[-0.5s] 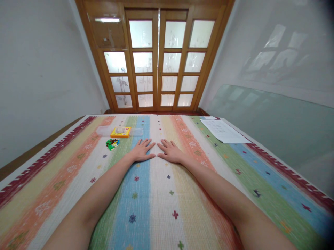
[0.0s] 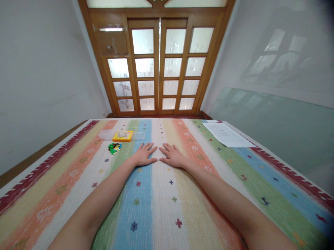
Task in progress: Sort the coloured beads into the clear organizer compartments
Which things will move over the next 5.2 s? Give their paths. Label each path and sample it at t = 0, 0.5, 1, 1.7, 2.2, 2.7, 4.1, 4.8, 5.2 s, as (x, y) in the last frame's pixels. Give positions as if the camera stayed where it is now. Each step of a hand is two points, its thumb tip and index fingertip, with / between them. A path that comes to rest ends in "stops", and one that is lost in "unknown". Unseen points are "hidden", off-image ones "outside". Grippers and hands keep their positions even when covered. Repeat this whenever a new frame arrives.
large clear plastic box: (108, 134) (108, 134) (108, 134) (108, 134) hidden hidden (148, 139) (141, 136) (141, 137)
small clear plastic box: (123, 133) (123, 133) (123, 133) (123, 133) (123, 133) (127, 133) (163, 137) hidden hidden
yellow hinged box: (123, 137) (123, 137) (123, 137) (123, 137) (123, 137) (128, 136) (162, 141) (168, 139) (168, 139)
medium clear plastic box: (139, 135) (139, 135) (139, 135) (139, 135) (139, 135) (143, 135) (182, 138) stops

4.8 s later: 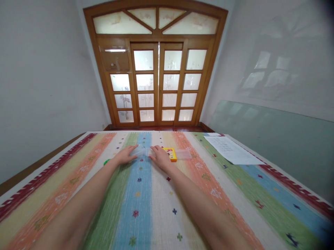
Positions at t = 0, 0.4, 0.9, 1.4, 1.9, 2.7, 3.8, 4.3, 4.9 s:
large clear plastic box: (140, 151) (139, 152) (139, 152) (141, 151) (140, 157) (146, 157) (133, 153) (129, 150) (130, 150)
left hand: (137, 157)/(138, 145) (136, 157)/(137, 146) (133, 154)/(134, 144) (141, 158)/(139, 146) (144, 160)/(139, 149) (144, 164)/(143, 149) (126, 156)/(127, 151) (132, 160)/(133, 153) (134, 159)/(133, 150)
right hand: (150, 156)/(151, 148) (150, 158)/(149, 152) (151, 159)/(150, 154) (147, 157)/(147, 148) (146, 159)/(144, 154) (155, 151)/(153, 150) (146, 160)/(145, 157) (139, 157)/(138, 156) (139, 157)/(138, 156)

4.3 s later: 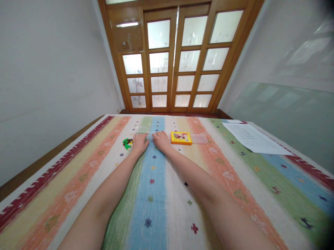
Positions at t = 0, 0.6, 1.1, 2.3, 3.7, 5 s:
small clear plastic box: hidden hidden (160, 137) (165, 138) (164, 138) (166, 143)
left hand: (147, 141)/(148, 135) (149, 141)/(148, 132) (150, 140)/(150, 140) (148, 140)/(150, 140) (148, 140)/(149, 137) (164, 147)/(164, 136)
right hand: (154, 139)/(153, 138) (154, 138)/(153, 138) (154, 130)/(156, 131) (167, 141)/(166, 137) (166, 142)/(165, 137) (171, 135)/(169, 136)

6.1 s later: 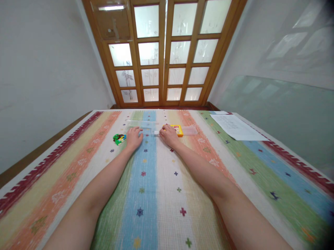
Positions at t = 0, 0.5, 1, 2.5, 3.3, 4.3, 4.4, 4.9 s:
yellow hinged box: (176, 130) (176, 130) (176, 130) (170, 130) (171, 131) (172, 128) stops
left hand: (142, 134)/(143, 130) (141, 135)/(141, 132) (141, 135)/(142, 132) (141, 134)/(142, 130) (153, 142)/(157, 137) stops
right hand: (160, 134)/(161, 134) (161, 134)/(161, 135) (161, 133)/(161, 134) (168, 135)/(167, 126) (172, 129)/(171, 127) (182, 120)/(183, 116) (180, 121)/(180, 118) (171, 130)/(170, 130)

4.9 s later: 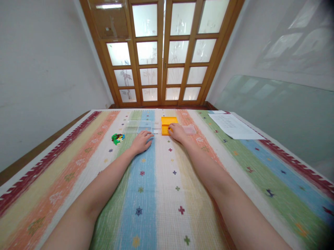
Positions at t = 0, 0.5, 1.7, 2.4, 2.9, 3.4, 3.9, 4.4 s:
left hand: (151, 142)/(155, 137) (149, 140)/(153, 136) (138, 134)/(137, 128) stops
right hand: (170, 130)/(169, 130) (166, 132)/(166, 134) (167, 133)/(165, 133) (167, 133)/(165, 134) (166, 133)/(164, 134) (165, 133)/(164, 135) (177, 123)/(175, 123) (186, 133)/(185, 125)

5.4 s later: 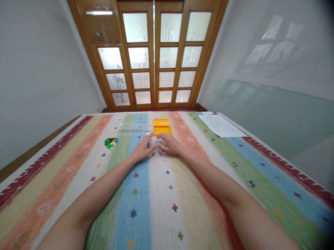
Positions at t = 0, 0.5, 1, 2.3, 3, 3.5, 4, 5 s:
medium clear plastic box: (156, 142) (155, 142) (157, 144) (154, 135) (178, 129) (178, 128) (177, 128) hidden
left hand: (156, 146)/(155, 133) (156, 146)/(154, 133) (156, 150)/(154, 133) (153, 145)/(145, 128) (132, 136)/(131, 131) (132, 138)/(132, 134) (133, 139)/(133, 134) (131, 135)/(132, 133)
right hand: (160, 146)/(156, 138) (159, 146)/(156, 141) (164, 138)/(161, 136) (160, 142)/(158, 144) (182, 135)/(181, 135) (175, 136)/(172, 132) (172, 136)/(171, 138) unknown

